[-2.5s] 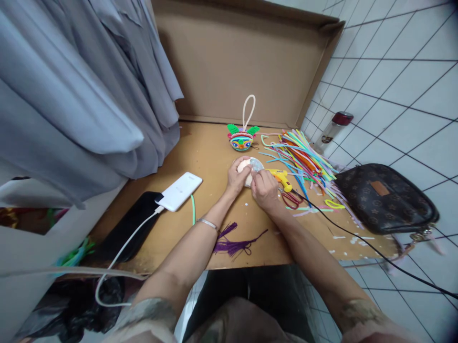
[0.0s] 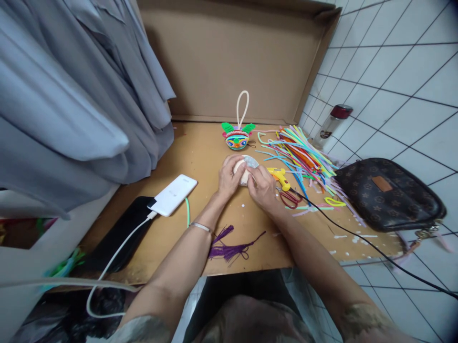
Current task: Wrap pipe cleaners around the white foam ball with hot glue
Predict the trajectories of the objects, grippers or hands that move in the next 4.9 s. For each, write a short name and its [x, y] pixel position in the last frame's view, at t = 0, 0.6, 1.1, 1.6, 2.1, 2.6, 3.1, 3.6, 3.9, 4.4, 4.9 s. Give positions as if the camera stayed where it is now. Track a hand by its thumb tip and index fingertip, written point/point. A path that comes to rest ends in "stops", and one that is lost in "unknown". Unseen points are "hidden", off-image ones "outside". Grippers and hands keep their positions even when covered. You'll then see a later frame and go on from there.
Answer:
foam ball wrapped in cream pipe cleaner: [246, 170] [248, 169] [249, 169] [247, 169] [249, 171] [235, 165] [245, 170] [222, 159] [225, 160] [247, 171] [249, 174]
yellow hot glue gun: [279, 176] [279, 176] [279, 176] [279, 176] [279, 176] [275, 174] [277, 172] [288, 154] [291, 153] [277, 154] [273, 156]
left hand: [245, 163]/[245, 160] [249, 170]/[249, 161] [252, 179]/[249, 161] [255, 181]/[244, 160] [258, 183]/[246, 162] [243, 171]/[229, 155] [250, 179]/[240, 160] [229, 161]/[213, 151] [232, 162]/[215, 151] [253, 181]/[244, 160] [254, 183]/[246, 160]
right hand: [250, 175]/[244, 168] [253, 172]/[248, 166] [251, 174]/[247, 165] [261, 166]/[261, 157] [259, 166]/[257, 161] [271, 169]/[281, 172] [275, 174]/[285, 171] [282, 164]/[286, 165] [284, 162]/[288, 163] [274, 164]/[280, 160] [272, 167]/[276, 161]

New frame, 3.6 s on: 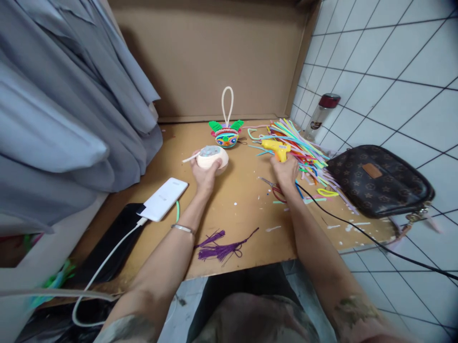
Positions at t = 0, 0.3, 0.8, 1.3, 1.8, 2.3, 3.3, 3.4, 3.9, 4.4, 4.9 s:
foam ball wrapped in cream pipe cleaner: [212, 158] [215, 159] [237, 169] stops
yellow hot glue gun: [278, 148] [280, 146] [266, 148] [261, 150] [260, 151] [260, 152] [262, 157] stops
left hand: [219, 160]/[201, 151] [222, 160]/[203, 151] [244, 178]/[234, 157] [245, 180]/[236, 157] stops
right hand: [273, 158]/[278, 158] [275, 156]/[279, 156] [264, 159]/[270, 155] [262, 162]/[266, 156] [261, 162]/[265, 157] [262, 163]/[266, 157] [257, 165]/[258, 165] [257, 165]/[258, 166] [258, 167]/[260, 165] [260, 168]/[263, 165] [261, 165]/[264, 163]

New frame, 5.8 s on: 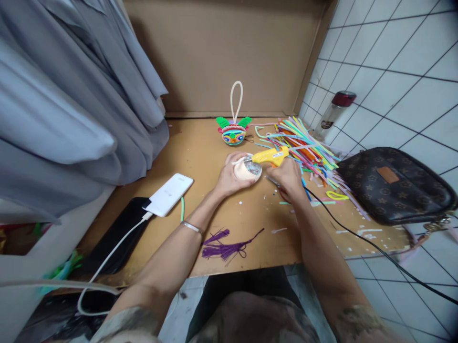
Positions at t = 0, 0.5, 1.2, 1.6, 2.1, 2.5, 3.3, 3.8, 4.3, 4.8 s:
yellow hot glue gun: [272, 156] [273, 157] [274, 157] [275, 155] [273, 156] [273, 157] [274, 155] [275, 156] [280, 161] [287, 167]
right hand: [267, 167]/[272, 164] [268, 169]/[275, 166] [269, 168]/[276, 167] [269, 166]/[277, 165] [267, 166]/[275, 166] [269, 168]/[274, 166] [268, 166]/[273, 166] [270, 167]/[273, 166] [278, 165]/[285, 166] [240, 169]/[239, 164]

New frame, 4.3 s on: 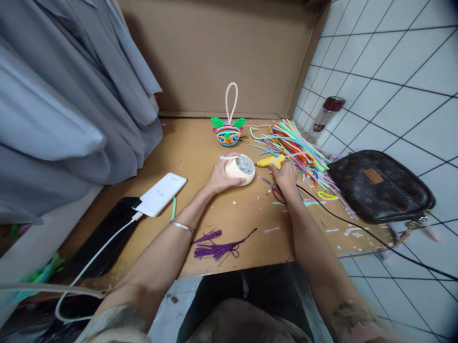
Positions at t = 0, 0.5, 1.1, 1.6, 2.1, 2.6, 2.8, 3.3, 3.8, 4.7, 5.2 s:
left hand: [244, 181]/[240, 159] [248, 182]/[247, 162] [247, 182]/[244, 159] [247, 183]/[243, 159] [248, 182]/[243, 158] [247, 181]/[243, 158] [246, 180]/[243, 158] [236, 166]/[242, 158] [240, 166]/[242, 158] [241, 170]/[243, 160] [245, 172]/[245, 162]
right hand: [271, 165]/[278, 167] [233, 169]/[232, 164] [251, 160]/[244, 162] [251, 168]/[246, 168] [251, 169]/[243, 169] [249, 170]/[242, 172] [248, 171]/[240, 171] [246, 171]/[239, 173] [244, 172]/[238, 174] [243, 180]/[238, 167] [244, 173]/[239, 163]

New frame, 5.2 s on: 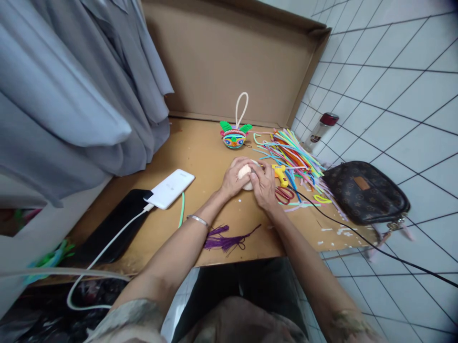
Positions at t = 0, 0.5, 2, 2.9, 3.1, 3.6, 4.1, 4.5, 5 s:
foam ball wrapped in cream pipe cleaner: [249, 174] [248, 174] [248, 173] [247, 171] [248, 171] [246, 170] [247, 169] [248, 169] [241, 165]
left hand: [253, 173]/[252, 164] [250, 171]/[251, 162] [249, 170]/[250, 161] [247, 169]/[245, 158] [246, 168]/[245, 158] [243, 167]/[243, 162] [245, 164]/[246, 164] [256, 182]/[249, 162] [249, 173]/[236, 154]
right hand: [252, 173]/[247, 165] [250, 172]/[245, 165] [260, 159]/[250, 162] [253, 166]/[244, 163] [259, 163]/[246, 168] [248, 173]/[252, 172] [250, 171]/[252, 173] [254, 166]/[253, 170] [282, 155]/[263, 159]

